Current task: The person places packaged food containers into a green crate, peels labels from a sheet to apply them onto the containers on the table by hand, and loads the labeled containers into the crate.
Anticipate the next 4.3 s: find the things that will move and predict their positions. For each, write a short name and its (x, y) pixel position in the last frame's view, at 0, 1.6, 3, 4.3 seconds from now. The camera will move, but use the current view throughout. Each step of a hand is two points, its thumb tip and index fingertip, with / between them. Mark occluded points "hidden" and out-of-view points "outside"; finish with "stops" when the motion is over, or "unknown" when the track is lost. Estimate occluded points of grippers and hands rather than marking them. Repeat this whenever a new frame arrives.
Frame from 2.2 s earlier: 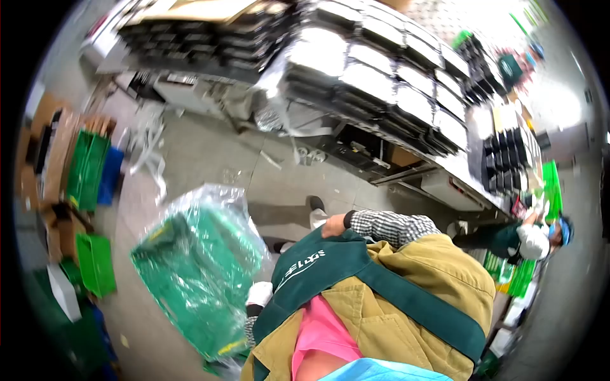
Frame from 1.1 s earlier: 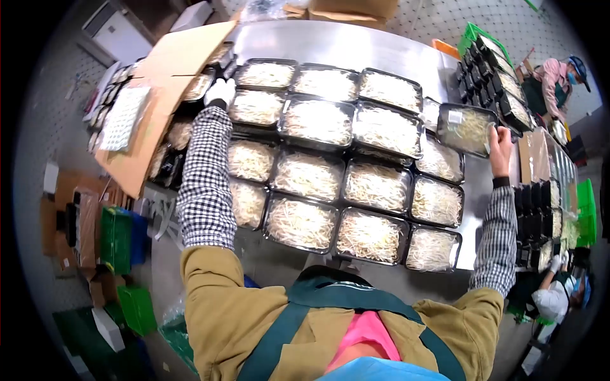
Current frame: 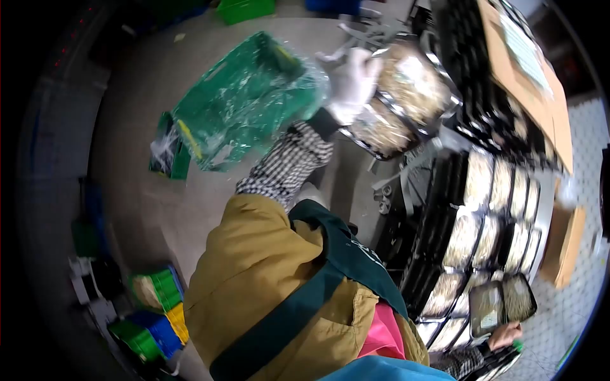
black tray of bean sprouts: (415, 84) (231, 90) stops
black tray of bean sprouts: (379, 129) (207, 114) stops
black tray of bean sprouts: (487, 308) (218, 127) stops
black tray of bean sprouts: (518, 297) (251, 100) (246, 102) (246, 102)
black tray of bean sprouts: hidden hidden (392, 73) (237, 57)
black tray of bean sprouts: hidden hidden (368, 162) (223, 119)
black tray of bean sprouts: hidden hidden (506, 165) (241, 104)
left hand: (379, 61)/(368, 59) (256, 98)/(258, 99) (358, 94)/(350, 90) (230, 63)/(230, 66)
right hand: (518, 320)/(519, 323) (434, 139)/(439, 130) (532, 192)/(535, 189) (292, 77)/(296, 75)

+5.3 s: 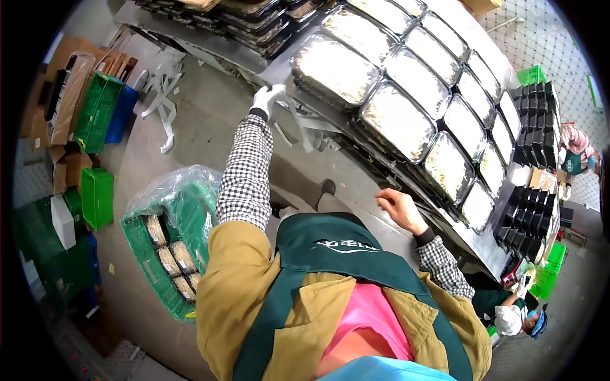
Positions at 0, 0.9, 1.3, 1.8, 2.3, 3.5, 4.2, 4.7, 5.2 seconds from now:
strip of white barcode labels: (289, 110) (415, 226) (473, 254) (480, 208) (486, 201) (498, 181) (477, 166) (450, 196) (446, 180)
left hand: (279, 88)/(280, 89) (409, 224)/(412, 221) (475, 252)/(480, 244) (484, 199)/(483, 196) (494, 191)/(492, 190) (505, 170)/(503, 168) (481, 154)/(476, 155) (457, 193)/(461, 183) (454, 177)/(447, 183)
right hand: (380, 201)/(379, 197) (441, 216)/(442, 216) (483, 200)/(484, 203) (493, 212)/(489, 205) (499, 162)/(504, 163) (513, 145)/(507, 145) (498, 151)/(490, 154) (453, 157)/(460, 161) (471, 159)/(464, 161)

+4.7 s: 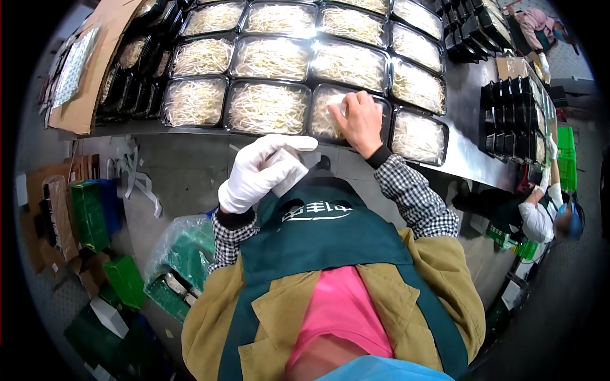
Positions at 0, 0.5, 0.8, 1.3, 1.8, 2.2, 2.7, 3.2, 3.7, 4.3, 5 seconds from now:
strip of white barcode labels: (289, 172) (299, 150) (284, 133) (313, 102) (304, 92) (307, 104) (272, 112) (191, 168) (202, 154) (215, 125) (173, 126)
left hand: (294, 166)/(305, 148) (304, 142)/(307, 150) (292, 123)/(301, 110) (316, 83)/(321, 89) (296, 70)/(302, 70) (314, 90)/(319, 87) (270, 100)/(272, 99) (193, 153)/(200, 141) (201, 144)/(205, 151) (202, 100)/(208, 99) (168, 117)/(169, 115)
right hand: (336, 107)/(349, 105) (332, 104)/(331, 109) (338, 53)/(352, 52) (345, 40)/(343, 47) (341, 22)/(343, 23) outside (322, 10)/(323, 12) (247, 99)/(257, 93) (228, 97)/(235, 101) (230, 81)/(239, 81) outside/(305, 9)

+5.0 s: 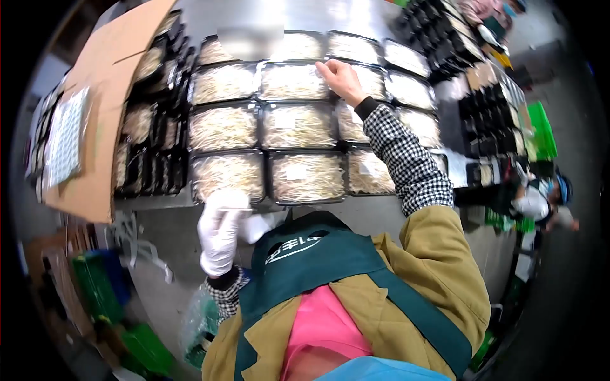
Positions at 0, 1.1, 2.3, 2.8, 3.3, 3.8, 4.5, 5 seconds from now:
strip of white barcode labels: (250, 221) (241, 186) (222, 271) (236, 229) (228, 180) (236, 232) (216, 232) (186, 224)
left hand: (239, 211)/(242, 209) (243, 176)/(237, 171) (184, 280)/(189, 272) (218, 224)/(216, 216) (227, 180)/(227, 176) (220, 228)/(208, 211) (200, 207)/(204, 200) (172, 213)/(178, 211)
right hand: (318, 65)/(322, 73) (239, 163)/(248, 165) (308, 31)/(310, 36) (281, 39)/(290, 32) (218, 140)/(220, 143) (216, 42)/(221, 36) (213, 85)/(220, 85) (187, 126)/(191, 124)

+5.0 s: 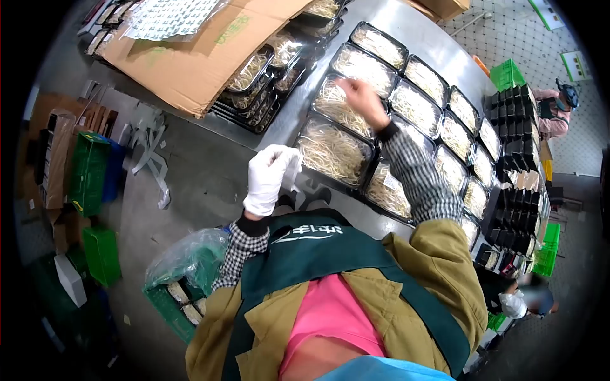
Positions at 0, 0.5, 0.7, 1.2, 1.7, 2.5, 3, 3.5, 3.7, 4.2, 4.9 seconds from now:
strip of white barcode labels: (292, 171) (292, 185) (291, 178) (276, 207) (288, 185) (280, 170) (280, 170) hidden hidden hidden hidden
sheet of round green stickers: (172, 16) (172, 16) (172, 16) hidden hidden (179, 5) (435, 83) (476, 219) (471, 242) (440, 248) (444, 218)
left hand: (291, 153)/(295, 155) (298, 162)/(303, 153) (290, 164)/(295, 161) (274, 179)/(279, 174) (277, 153)/(273, 158) (131, 30)/(127, 32) (394, 38)/outside (500, 226)/(499, 220) (498, 236)/(497, 235) (467, 219)/(463, 217) (467, 194)/(461, 189)
right hand: (340, 87)/(339, 88) (340, 93)/(352, 95) (346, 99)/(352, 92) (329, 135)/(337, 137) (351, 150)/(351, 141) (367, 178)/(367, 175) (503, 167)/(515, 140) (508, 243)/(533, 229) (503, 251)/(518, 247) (484, 252)/(496, 246) (476, 231)/(478, 230)

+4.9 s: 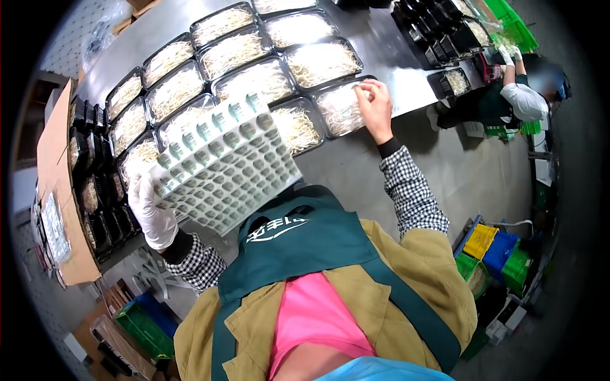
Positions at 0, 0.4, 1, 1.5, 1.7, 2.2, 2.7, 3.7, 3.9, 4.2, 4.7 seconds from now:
sheet of round green stickers: (227, 164) (240, 136) (244, 138) (249, 144) (254, 144) (233, 139) (216, 146) (188, 244) (191, 250) (179, 244) (163, 220)
left hand: (148, 170)/(153, 166) (172, 156)/(176, 149) (192, 139)/(198, 134) (201, 134)/(206, 132) (197, 140)/(202, 140) (167, 157)/(175, 156) (160, 177)/(163, 170) (149, 226)/(158, 227) (145, 235)/(151, 236) (135, 243)/(137, 237) (123, 228)/(123, 222)
right hand: (356, 90)/(358, 85) (319, 64)/(327, 59) (265, 87)/(267, 56) (241, 118)/(227, 109) (282, 25)/(281, 15) (298, 16)/(301, 10) outside (196, 216)/(179, 219) (231, 171)/(224, 159) (262, 146)/(272, 127) (241, 98)/(248, 97)

